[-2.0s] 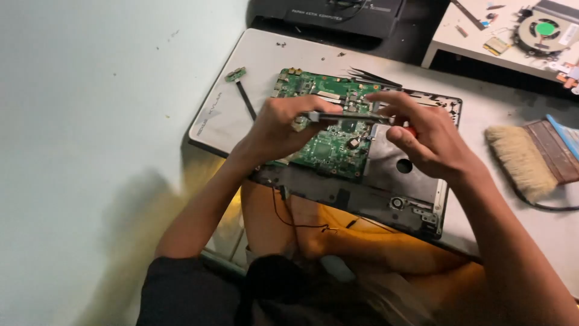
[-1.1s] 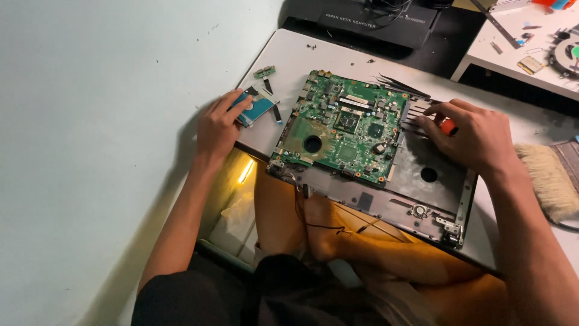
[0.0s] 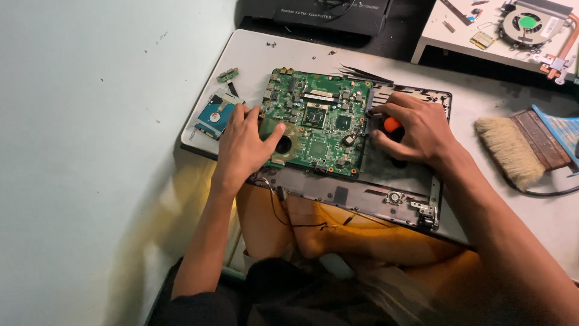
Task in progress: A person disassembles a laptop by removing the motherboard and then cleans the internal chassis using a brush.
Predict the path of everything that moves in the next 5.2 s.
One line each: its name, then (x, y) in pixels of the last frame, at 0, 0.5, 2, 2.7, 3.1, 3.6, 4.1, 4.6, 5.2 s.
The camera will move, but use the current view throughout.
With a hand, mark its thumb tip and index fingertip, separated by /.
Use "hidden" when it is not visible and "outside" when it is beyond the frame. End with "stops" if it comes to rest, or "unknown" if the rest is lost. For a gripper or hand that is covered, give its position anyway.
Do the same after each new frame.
orange and black screwdriver: (392, 125) (390, 124) (401, 108) (456, 114) (459, 117) (457, 110) stops
black curved tweezers: (365, 75) (365, 75) (365, 75) (365, 75) (365, 75) (365, 75) (360, 73) (345, 75) (349, 72)
left hand: (283, 123)/(257, 111) (298, 136)/(266, 106) (273, 132)/(261, 106) (296, 154)/(273, 120) (299, 193)/(301, 177) (343, 197)/(362, 197) (336, 187)/(342, 168) (311, 54)/(301, 60) (322, 62)/(312, 61)
right hand: (374, 133)/(376, 115) (379, 136)/(373, 113) (393, 113)/(391, 97) (435, 98)/(448, 88) (437, 96)/(449, 101) (491, 89)/(483, 85) (365, 79)/(372, 60) (350, 77)/(358, 78) (353, 65)/(357, 64)

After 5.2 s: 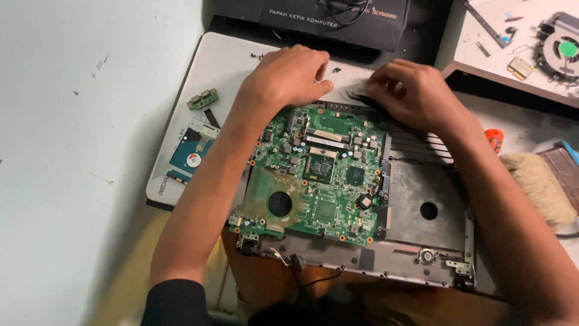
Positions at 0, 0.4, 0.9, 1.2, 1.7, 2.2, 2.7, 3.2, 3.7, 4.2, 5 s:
black curved tweezers: (362, 97) (379, 66) (387, 101) (381, 105) hidden hidden hidden hidden hidden hidden hidden
left hand: (328, 84)/(314, 80) (344, 88)/(330, 90) (333, 113)/(333, 108) (334, 117)/(334, 113) stops
right hand: (368, 90)/(372, 88) (382, 74)/(385, 69) (360, 117)/(353, 101) (351, 115)/(347, 103) (346, 114)/(349, 112) (345, 114)/(352, 115) (347, 113)/(351, 111) (345, 115)/(350, 114) (345, 114)/(349, 115) (349, 111)/(347, 112) (346, 116)/(346, 116)

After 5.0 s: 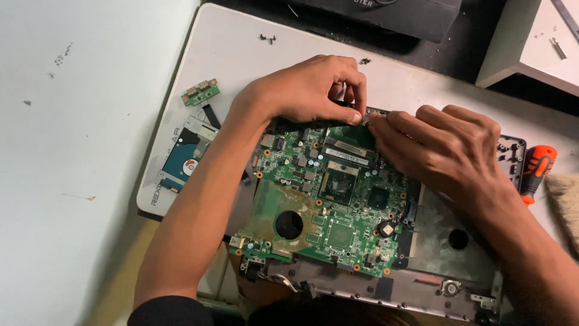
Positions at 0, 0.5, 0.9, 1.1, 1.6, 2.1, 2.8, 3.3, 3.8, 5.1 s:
black curved tweezers: hidden hidden (429, 82) (425, 93) (412, 119) (398, 103) (402, 93) (403, 93) (404, 95) (421, 86)
green laptop motherboard: (330, 194) (330, 194) (330, 194) (330, 194) (330, 194) (339, 196) (186, 171) (148, 94) (164, 71) (186, 78)
left hand: (358, 122)/(356, 118) (360, 122)/(357, 119) (362, 123)/(359, 120) (364, 115)/(359, 116) (329, 140)/(276, 108) (349, 188)/(276, 126) (96, 101)/outside (110, 7)/outside (133, 4)/outside (263, 152)/(254, 107)
right hand: (375, 124)/(375, 124) (375, 123)/(378, 125) (431, 79)/(424, 77) (417, 98)/(411, 80) (391, 125)/(397, 118) (389, 114)/(395, 103) (392, 100)/(407, 99) (392, 101)/(406, 100) (393, 102)/(410, 104) (413, 101)/(425, 91)

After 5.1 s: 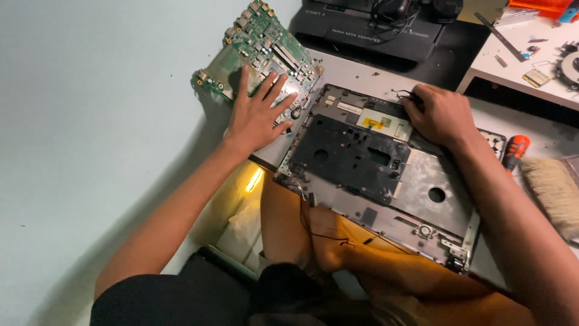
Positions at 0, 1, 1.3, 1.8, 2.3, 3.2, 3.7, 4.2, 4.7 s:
black curved tweezers: (410, 96) (409, 98) (407, 96) (408, 97) (409, 97) (408, 96) (410, 94) (427, 98) (517, 71)
green laptop motherboard: (262, 69) (256, 79) (256, 77) (226, 56) (214, 54) (219, 62) (229, 72) stops
thin black wire with small connector: hidden hidden hidden hidden hidden hidden hidden (394, 101) (415, 114)
left hand: (296, 123)/(296, 96) (244, 120)/(221, 112) (241, 97)/(235, 91) (212, 76)/(209, 69) (200, 77)/(198, 69) (208, 83)/(205, 85) (224, 115)/(196, 100) (370, 108)/(372, 106) (407, 109)/(402, 107)
right hand: (404, 106)/(414, 101) (405, 103)/(418, 109) (404, 102)/(421, 107) (405, 102)/(420, 108) (403, 101)/(419, 108) (404, 102)/(417, 105) (406, 98)/(418, 107) (417, 101)/(436, 109) (515, 86)/(512, 69)

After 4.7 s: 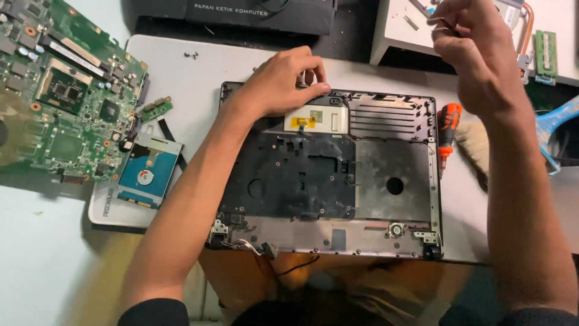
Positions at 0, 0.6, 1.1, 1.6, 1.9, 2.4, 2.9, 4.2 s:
black curved tweezers: (443, 24) (417, 88) (397, 89) (392, 85) (389, 84) (384, 80) (378, 93) (428, 90)
thin black wire with small connector: (339, 94) (347, 100) (344, 100) (343, 100) (344, 99) (346, 96) (354, 92) (387, 113)
left hand: (328, 89)/(321, 87) (337, 82)/(331, 80) (324, 88)/(319, 87) (326, 89)/(327, 90) (328, 87)/(331, 88) (325, 89)/(328, 89) (352, 92)/(359, 78) (339, 93)/(342, 93)
right hand: (446, 45)/(436, 22) (401, 88)/(414, 85) (393, 93)/(401, 80) (353, 133)/(344, 98) (343, 130)/(343, 99) (388, 91)/(387, 73) (373, 102)/(378, 87) (424, 94)/(427, 97)

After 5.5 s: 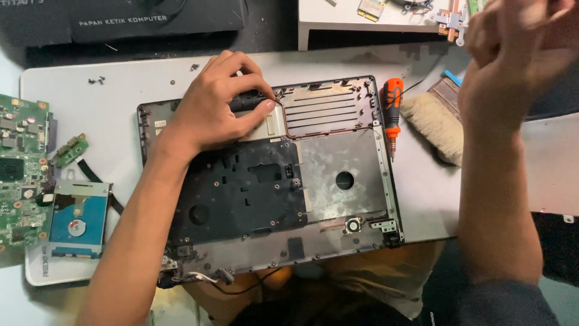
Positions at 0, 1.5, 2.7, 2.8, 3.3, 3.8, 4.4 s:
black curved tweezers: hidden (392, 69) (379, 76) stops
wide brush with blue handle: (448, 104) (448, 104) (448, 104) (448, 104) (431, 156) (413, 215) (216, 254)
left hand: (271, 103)/(268, 100) (250, 91)/(244, 97) unknown
right hand: outside/(528, 18) (395, 74)/(405, 70) unknown

